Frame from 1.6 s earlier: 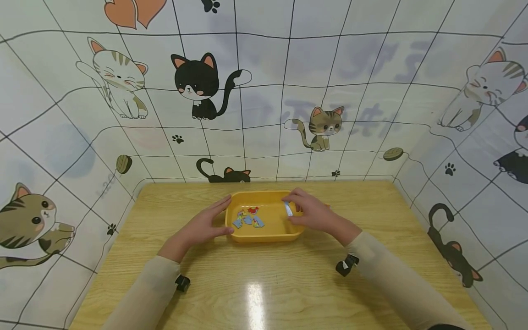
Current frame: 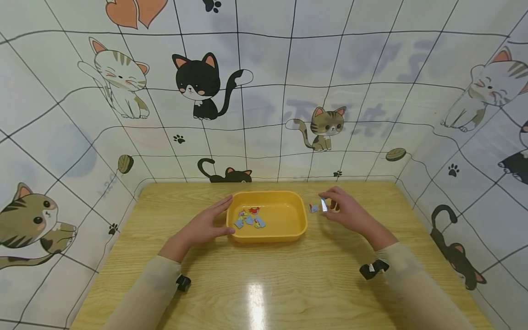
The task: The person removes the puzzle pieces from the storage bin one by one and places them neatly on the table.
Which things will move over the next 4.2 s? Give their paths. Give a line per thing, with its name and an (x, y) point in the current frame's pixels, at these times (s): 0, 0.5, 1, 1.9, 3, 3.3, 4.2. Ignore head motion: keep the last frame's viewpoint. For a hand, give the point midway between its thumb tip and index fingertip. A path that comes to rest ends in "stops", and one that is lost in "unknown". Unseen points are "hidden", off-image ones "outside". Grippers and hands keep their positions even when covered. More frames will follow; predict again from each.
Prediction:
light blue oblong puzzle piece: (323, 205) (333, 204) (339, 205) (338, 208) stops
right hand: (324, 204) (333, 204) stops

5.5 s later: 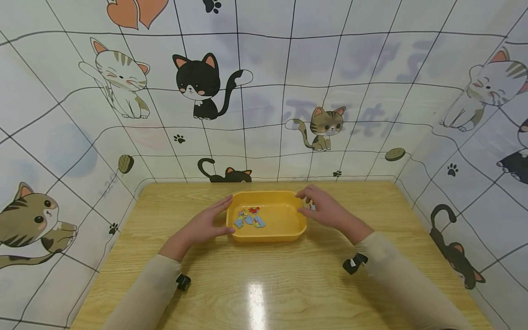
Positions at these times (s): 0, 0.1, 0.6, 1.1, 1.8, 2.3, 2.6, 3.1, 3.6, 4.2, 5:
blue and yellow puzzle piece: (259, 222) (259, 222) (259, 222) (259, 222) (259, 222) (259, 221) (259, 221) (259, 221) (259, 217) (264, 211) (278, 203)
right hand: (301, 205) (298, 206) (281, 212) (271, 218) (262, 223) (260, 224) (260, 223) (260, 223) (262, 220) (265, 212) (280, 204)

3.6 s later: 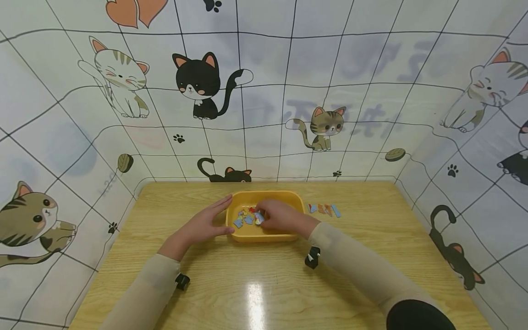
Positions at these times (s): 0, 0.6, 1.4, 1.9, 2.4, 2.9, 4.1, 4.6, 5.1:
blue and yellow puzzle piece: (259, 217) (263, 211) (278, 203) (287, 201) (296, 199) (306, 198) (335, 197) (346, 200) (348, 204)
right hand: (261, 220) (265, 212) (279, 204) (289, 202) (299, 200) (309, 200) (339, 198) (348, 200) (351, 204)

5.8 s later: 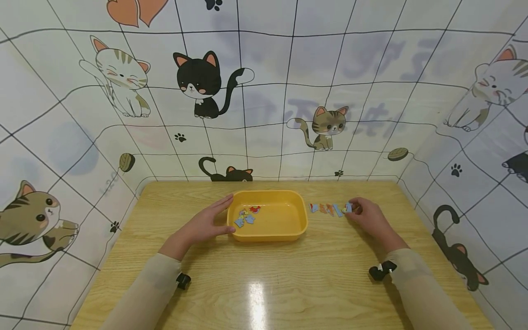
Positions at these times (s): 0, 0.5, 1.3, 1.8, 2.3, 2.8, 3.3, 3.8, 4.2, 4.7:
right hand: (351, 208) (351, 209) (350, 209) (349, 207) (333, 199) (310, 197) (291, 202) (272, 209) (262, 214) (254, 219)

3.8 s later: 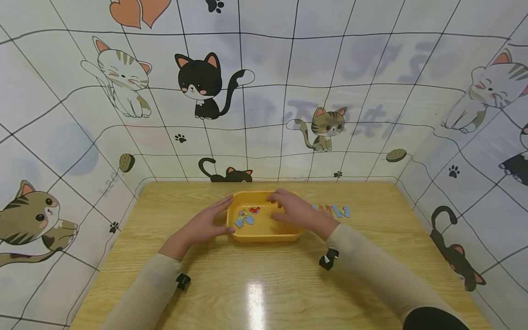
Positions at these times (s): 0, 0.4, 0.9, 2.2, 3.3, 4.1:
small blue puzzle piece: (250, 220) (250, 220) (250, 220) (252, 220) (257, 217) (269, 211)
right hand: (272, 209) (261, 215) (254, 219) (252, 224) (257, 220) (269, 214)

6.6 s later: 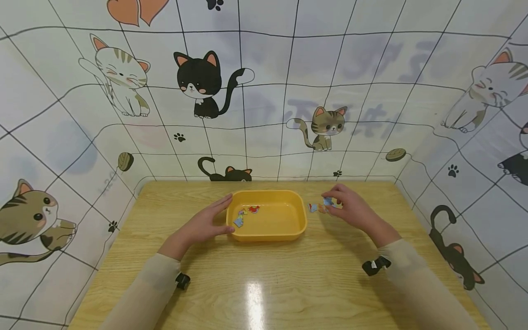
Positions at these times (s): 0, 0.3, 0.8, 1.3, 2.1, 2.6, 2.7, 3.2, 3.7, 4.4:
small blue puzzle piece: (328, 201) (334, 201) (346, 201) (352, 202) (355, 206) stops
right hand: (327, 202) (334, 202) (346, 204) (353, 204) (356, 208) (356, 210) (356, 211) (356, 212) (355, 212) (353, 206)

